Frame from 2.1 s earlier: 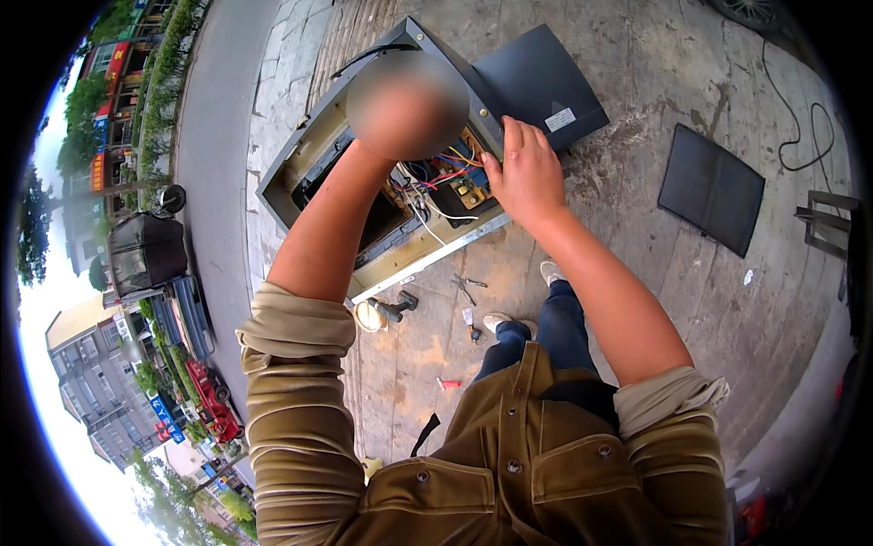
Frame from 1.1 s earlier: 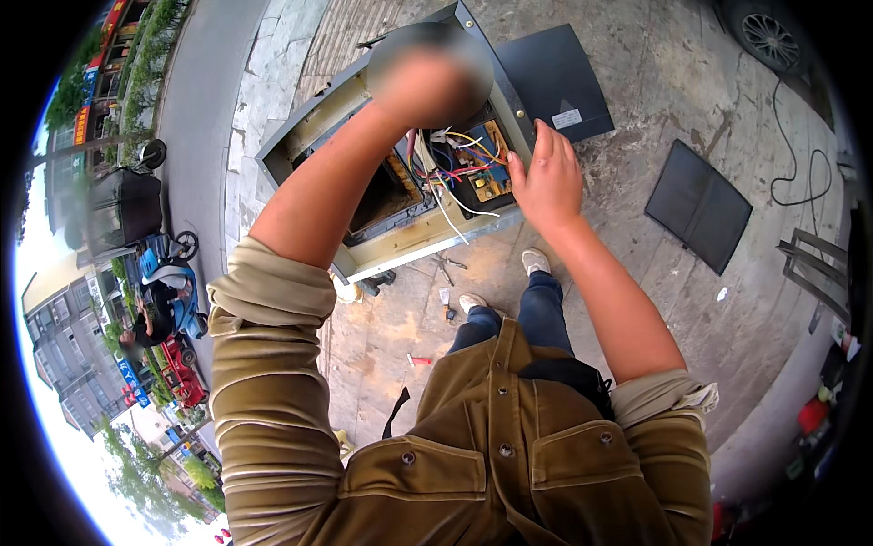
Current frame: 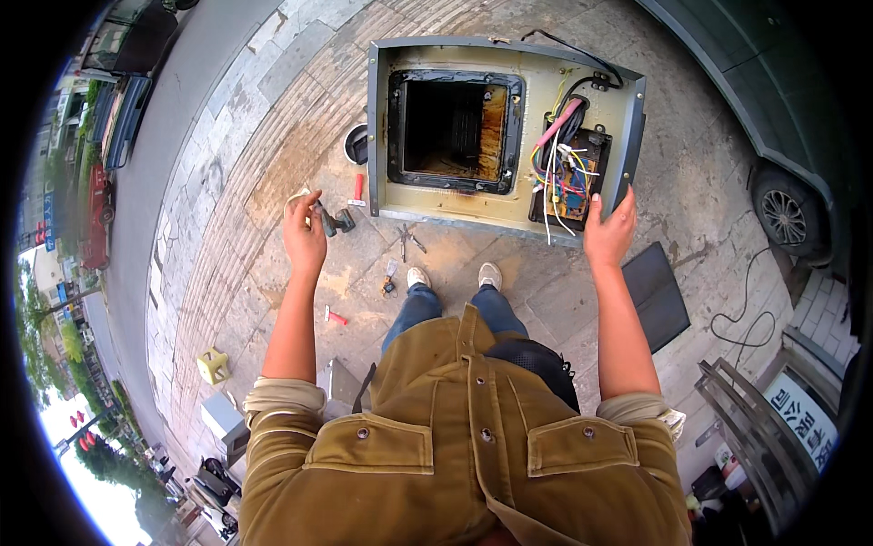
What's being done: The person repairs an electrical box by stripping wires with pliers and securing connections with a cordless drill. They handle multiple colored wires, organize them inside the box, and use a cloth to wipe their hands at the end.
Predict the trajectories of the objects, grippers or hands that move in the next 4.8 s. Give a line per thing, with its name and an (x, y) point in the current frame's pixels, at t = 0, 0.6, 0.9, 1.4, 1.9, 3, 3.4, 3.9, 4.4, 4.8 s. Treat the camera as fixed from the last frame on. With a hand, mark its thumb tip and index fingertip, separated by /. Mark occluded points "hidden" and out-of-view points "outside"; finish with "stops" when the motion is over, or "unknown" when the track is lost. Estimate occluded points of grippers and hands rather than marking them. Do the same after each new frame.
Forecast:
teal and black cordless drill: (331, 220) (331, 220) (331, 220) (329, 217) (338, 249) (599, 399) (608, 359) (602, 328) (581, 322) (597, 318)
left hand: (316, 208)/(317, 193) (328, 316)/(324, 310) (316, 254)/(313, 252) (335, 217)/(323, 223) (337, 244)/(334, 245) (522, 353)/(542, 336) (561, 302)/(570, 302) (560, 271)/(569, 279) (526, 248)/(542, 256) (450, 202)/(474, 203)
right hand: (596, 198)/(628, 186) (398, 188)/(405, 144) (385, 163)/(386, 135) (378, 162)/(385, 134) (381, 174)/(381, 142) (596, 415)/(610, 403) (599, 383)/(616, 364) (597, 357)/(613, 333) (605, 344)/(612, 311) (604, 344)/(619, 325)

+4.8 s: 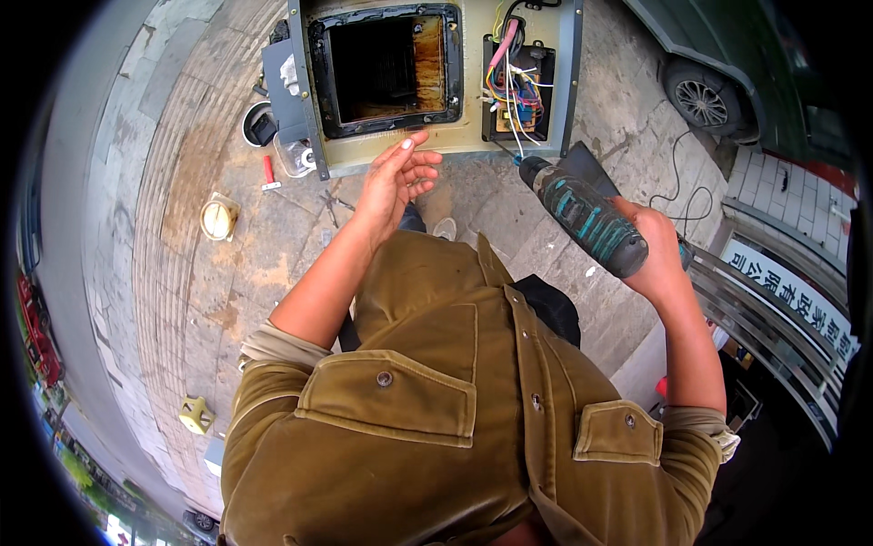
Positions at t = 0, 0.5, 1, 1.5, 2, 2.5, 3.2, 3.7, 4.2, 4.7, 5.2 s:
teal and black cordless drill: (587, 218) (616, 240) (625, 218) (629, 210) (624, 215) (643, 234) (650, 98) (635, 88) (635, 89) (634, 85) (623, 81)
pink-sleeved wire bundle: (505, 45) (505, 45) (505, 45) (505, 45) (505, 45) (498, 24) stops
left hand: (408, 141)/(428, 137) (398, 146)/(415, 143) (409, 139)/(425, 139) (411, 133)/(427, 133) (502, 97)/(482, 55) (451, 39)/(482, 26) (453, 36)/(471, 26) stops
right hand: (604, 240)/(612, 220) (622, 265)/(623, 246) (629, 248)/(633, 228) (635, 240)/(638, 219) (632, 238)/(637, 220) (635, 268)/(643, 250) (645, 139)/(647, 120) (633, 127)/(635, 111) (634, 130)/(637, 118) (636, 128)/(642, 112) (632, 127)/(640, 109)

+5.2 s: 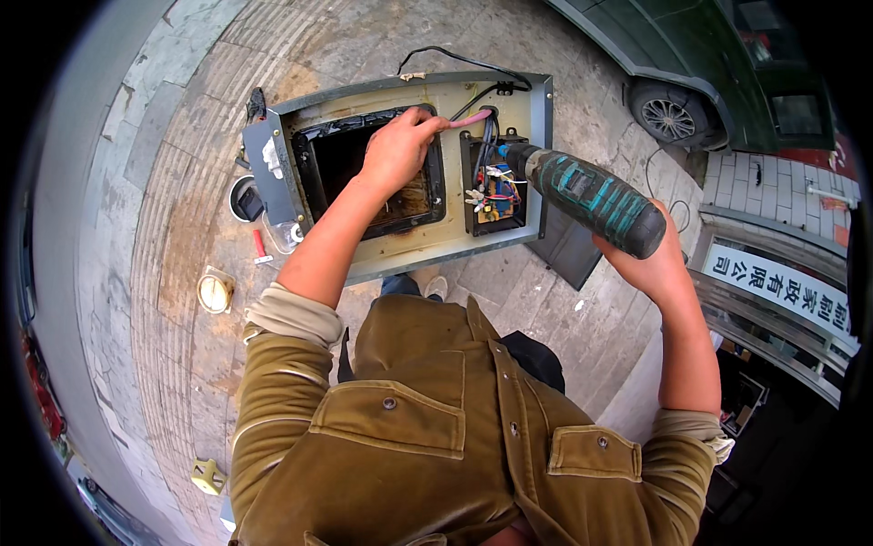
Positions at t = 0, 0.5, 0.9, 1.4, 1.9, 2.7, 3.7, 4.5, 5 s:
teal and black cordless drill: (592, 198) (646, 211) (633, 199) (632, 197) (631, 194) (648, 269) (642, 279) stops
black tray with circuit board: (494, 188) (494, 188) (494, 188) (494, 188) (494, 188) (494, 188) (464, 178) (428, 180) (445, 261)
pink-sleeved wire bundle: (467, 121) (466, 121) (468, 121) (468, 121) (467, 122) (485, 119) (464, 139) stops
left hand: (429, 139)/(444, 127) (426, 138)/(443, 126) (428, 139)/(444, 127) (427, 138)/(443, 127) (429, 143)/(444, 130) (465, 190)/(480, 167) (444, 189)/(429, 182) (413, 163)/(397, 147) (436, 237)/(427, 217)
right hand: (599, 236)/(608, 215) (638, 244)/(644, 228) (631, 232)/(633, 216) (629, 229)/(632, 214) (631, 231)/(635, 213) (629, 287)/(632, 280) (630, 302)/(631, 290) stops

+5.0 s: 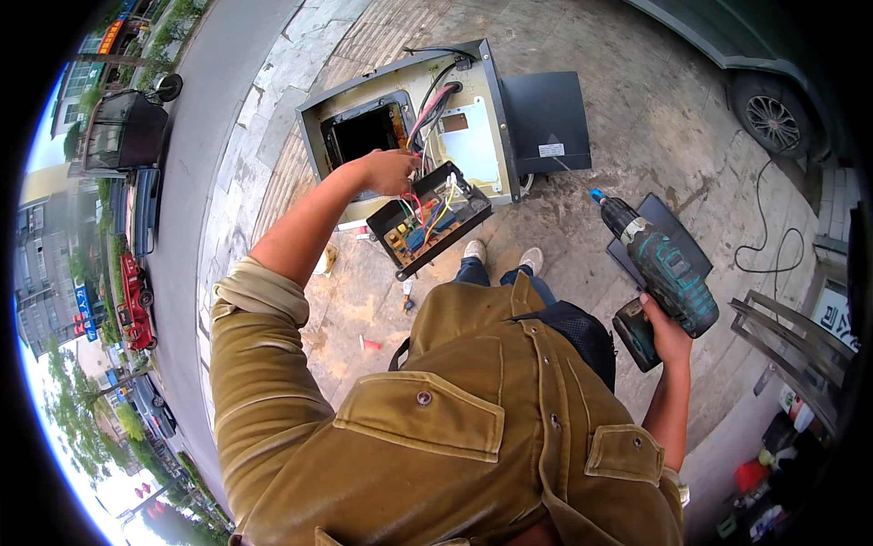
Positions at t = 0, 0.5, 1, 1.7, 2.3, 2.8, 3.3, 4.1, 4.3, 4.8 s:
teal and black cordless drill: (662, 273) (646, 257) (426, 278) (296, 349) (274, 280) (332, 291) (409, 266) (431, 256) (427, 255) (423, 257)
black tray with circuit board: (428, 220) (406, 261) (387, 324) (327, 385) (314, 320) (354, 320) (417, 293) (428, 279) (426, 277) (421, 279)
left hand: (407, 193)/(410, 179) (374, 252)/(374, 245) (349, 336)/(342, 339) (272, 371)/(279, 364) (268, 320)/(272, 313) (319, 300)/(322, 294) (387, 278)/(389, 275) (375, 216)/(376, 211) (371, 220)/(372, 216) (398, 241)/(402, 240)
right hand: (641, 299)/(649, 285) (622, 286)/(629, 282) (413, 330)/(420, 304) (307, 387)/(307, 348) (291, 317)/(291, 291) (337, 317)/(339, 303) (407, 289)/(409, 277) (422, 275)/(430, 261) (420, 273)/(426, 263) (417, 276)/(421, 266)

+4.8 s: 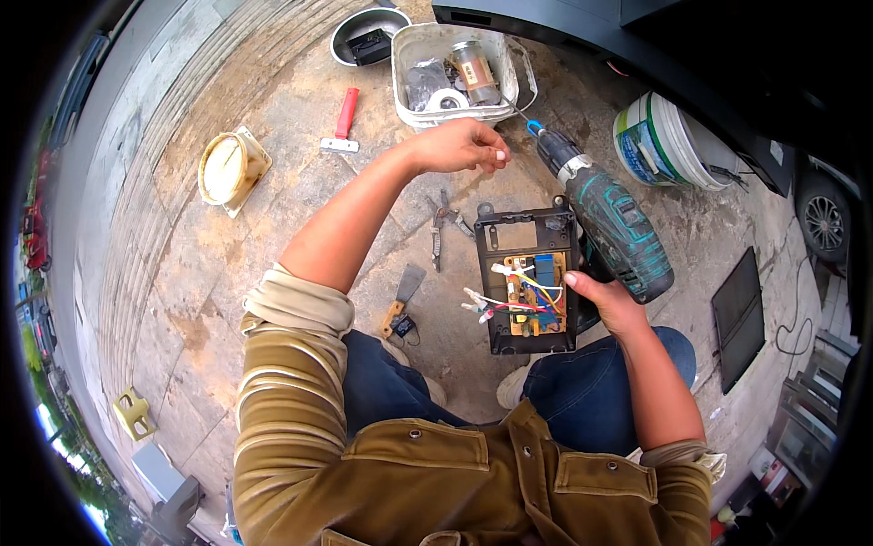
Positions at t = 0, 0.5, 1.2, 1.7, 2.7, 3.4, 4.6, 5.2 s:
teal and black cordless drill: (614, 225) (648, 271) (657, 276) (663, 277) (639, 254) (604, 239) (600, 232) (616, 229)
black tray with circuit board: (528, 284) (558, 317) (564, 322) (568, 321) (546, 304) (515, 292) (524, 295) (531, 288)
left hand: (498, 153)/(498, 158) (455, 86)/(455, 75) (453, 87)/(451, 88) (386, 37)/(384, 30) (488, 114)/(486, 122) (535, 214)/(545, 204) (530, 221)/(531, 213) (382, 27)/(376, 16)
right hand: (565, 276)/(576, 249) (592, 323)/(609, 283) (598, 329)/(617, 293) (606, 326)/(621, 297) (583, 307)/(599, 269) (555, 285)/(566, 250) (554, 279)/(574, 246) (569, 277)/(588, 246)

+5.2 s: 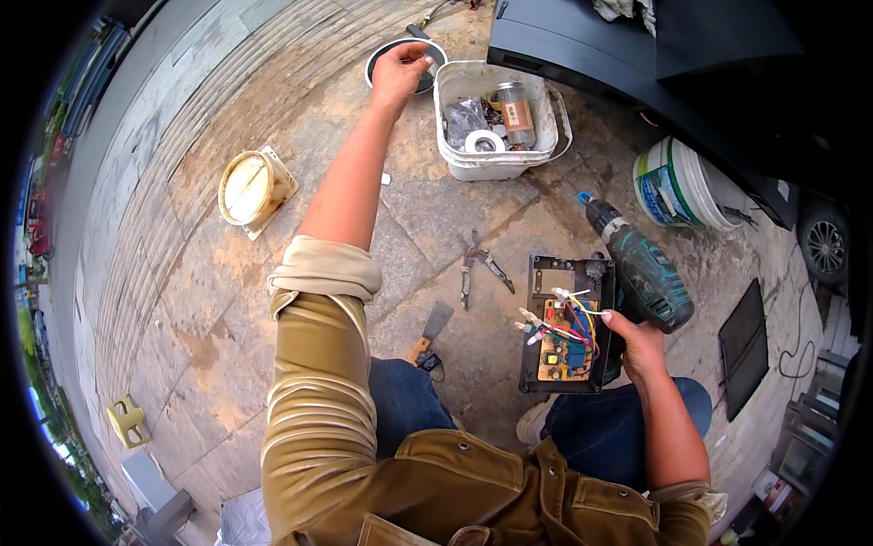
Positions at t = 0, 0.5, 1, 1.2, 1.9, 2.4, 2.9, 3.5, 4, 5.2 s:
teal and black cordless drill: (645, 273) (679, 273) (705, 289) (707, 294) (703, 283) (689, 267) (568, 275) (346, 218) (430, 205) (430, 205)
black tray with circuit board: (566, 328) (594, 296) (629, 266) (627, 268) (620, 275) (602, 275) (416, 277) (305, 225) hidden hidden
left hand: (432, 60)/(425, 47) (487, 163)/(490, 163) (563, 274)/(566, 260) (570, 270)/(568, 254) (442, 96)/(452, 101) (508, 176)/(504, 180) (382, 293)/(384, 293) (318, 244)/(308, 224) (516, 73)/(536, 40) unknown
right hand: (603, 318)/(619, 289) (636, 284)/(648, 267) (657, 272)/(668, 266) (657, 272)/(673, 265) (655, 275)/(670, 267) (640, 273)/(653, 263) (567, 295)/(574, 291) (390, 249)/(397, 214) (450, 261)/(442, 226) unknown

